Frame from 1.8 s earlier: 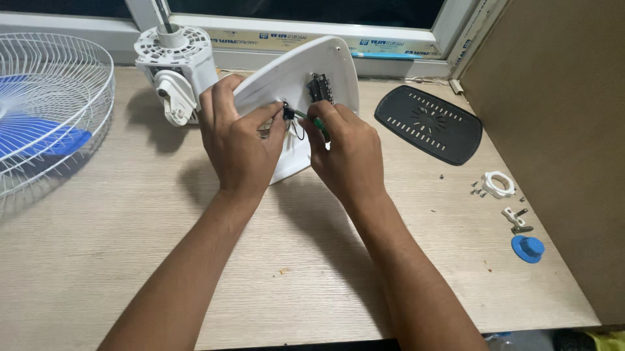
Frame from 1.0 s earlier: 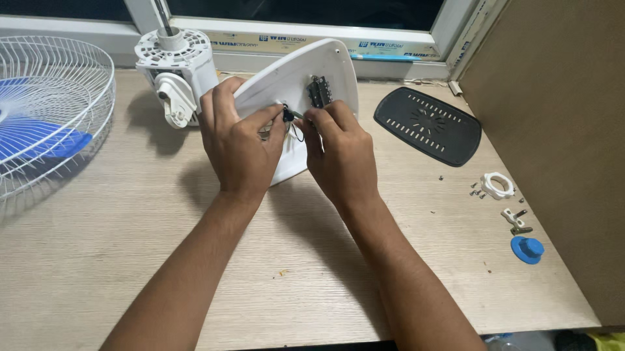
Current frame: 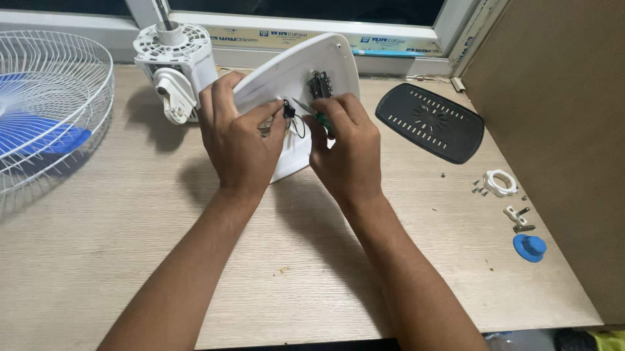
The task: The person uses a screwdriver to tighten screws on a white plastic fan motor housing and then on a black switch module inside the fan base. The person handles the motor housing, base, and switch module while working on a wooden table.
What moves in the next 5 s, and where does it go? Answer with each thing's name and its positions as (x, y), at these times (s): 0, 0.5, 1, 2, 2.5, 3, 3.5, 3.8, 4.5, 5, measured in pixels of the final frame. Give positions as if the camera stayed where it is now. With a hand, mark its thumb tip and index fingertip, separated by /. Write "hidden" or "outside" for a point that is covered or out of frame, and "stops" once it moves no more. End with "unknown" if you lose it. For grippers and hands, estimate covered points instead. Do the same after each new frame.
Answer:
green-handled screwdriver: (316, 115) (306, 114) (302, 114) (298, 114) (305, 121) (309, 124) (309, 126) (312, 120) (313, 126) (315, 132)
right hand: (308, 118)/(312, 108) (302, 118)/(308, 112) (300, 121)/(305, 114) (297, 126)/(298, 111) (293, 120)/(301, 114) (293, 121)/(306, 118) (296, 125)/(310, 117) (296, 119)/(311, 117) (298, 124)/(313, 119) (297, 123)/(310, 123)

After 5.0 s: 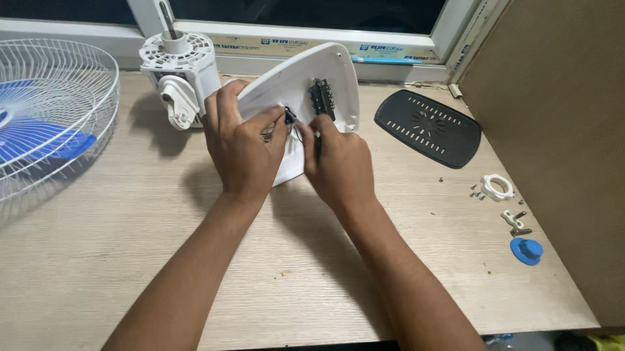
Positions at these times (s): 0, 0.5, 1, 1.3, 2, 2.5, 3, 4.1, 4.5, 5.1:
right hand: (298, 129)/(310, 129) (296, 127)/(307, 135) (295, 131)/(303, 125) (299, 140)/(299, 131) (291, 130)/(310, 123) (294, 125)/(310, 133) (295, 127)/(313, 122) (297, 129)/(313, 131) (300, 129)/(317, 117) (292, 124)/(314, 134)

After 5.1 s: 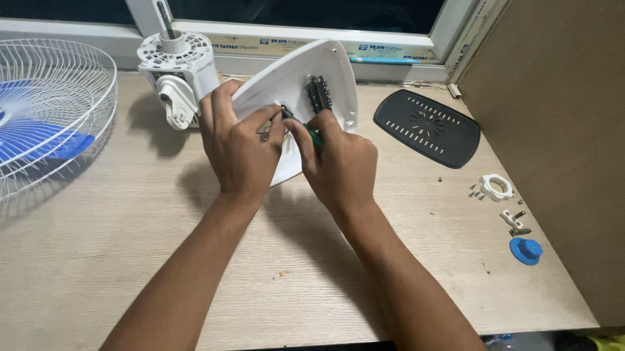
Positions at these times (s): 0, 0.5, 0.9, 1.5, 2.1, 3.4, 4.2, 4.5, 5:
green-handled screwdriver: (311, 134) (327, 94) (322, 107) (320, 109) (331, 110) (308, 100) (309, 105) (361, 103) (364, 134)
white plastic fan base: (295, 102) (296, 106) (299, 107) (300, 108) (298, 108) (299, 106) (301, 105) (301, 110) (303, 112)
small black capacitor with wires: (286, 114) (290, 119) (292, 120) (293, 121) (292, 122) (293, 119) (294, 120) (298, 122) (299, 127)
left hand: (282, 121)/(275, 110) (284, 120)/(275, 111) (285, 124)/(278, 114) (285, 124)/(279, 114) (285, 124)/(277, 116) (290, 125)/(283, 115) (290, 125)/(283, 117) (292, 125)/(284, 119) (294, 130)/(285, 123)
right hand: (291, 124)/(312, 133) (324, 119)/(317, 104) (312, 121)/(309, 113) (308, 122)/(306, 115) (323, 119)/(317, 95) (295, 123)/(299, 115) (296, 125)/(302, 111) (343, 110)/(349, 105) (347, 135)/(348, 131)

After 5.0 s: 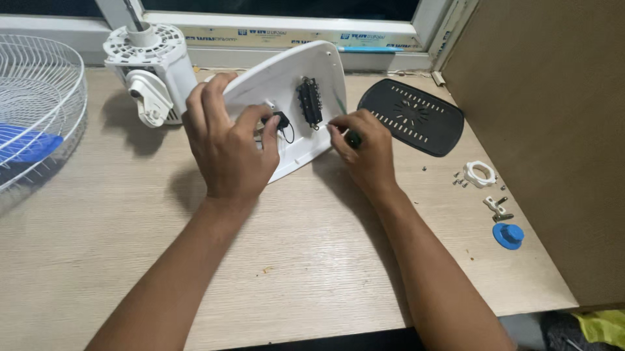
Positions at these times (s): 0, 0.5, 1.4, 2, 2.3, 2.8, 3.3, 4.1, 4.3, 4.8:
green-handled screwdriver: (349, 127) (333, 114) (336, 126) (333, 121) (342, 122) (352, 130) (346, 133) stops
left hand: (276, 124)/(265, 117) (276, 123)/(265, 117) (277, 125)/(266, 120) (276, 121)/(265, 117) (277, 121)/(263, 117) (277, 122)/(265, 118) (277, 122)/(265, 118) (278, 120)/(265, 117) (278, 121)/(265, 115) (250, 85)/(227, 67)
right hand: (331, 128)/(332, 124) (321, 131)/(325, 125) (319, 130)/(322, 125) (319, 126)/(320, 123) (327, 122)/(328, 120) (340, 133)/(345, 121) (338, 137)/(340, 127) (336, 137)/(339, 129) (337, 137)/(339, 129) (333, 130)/(336, 128)

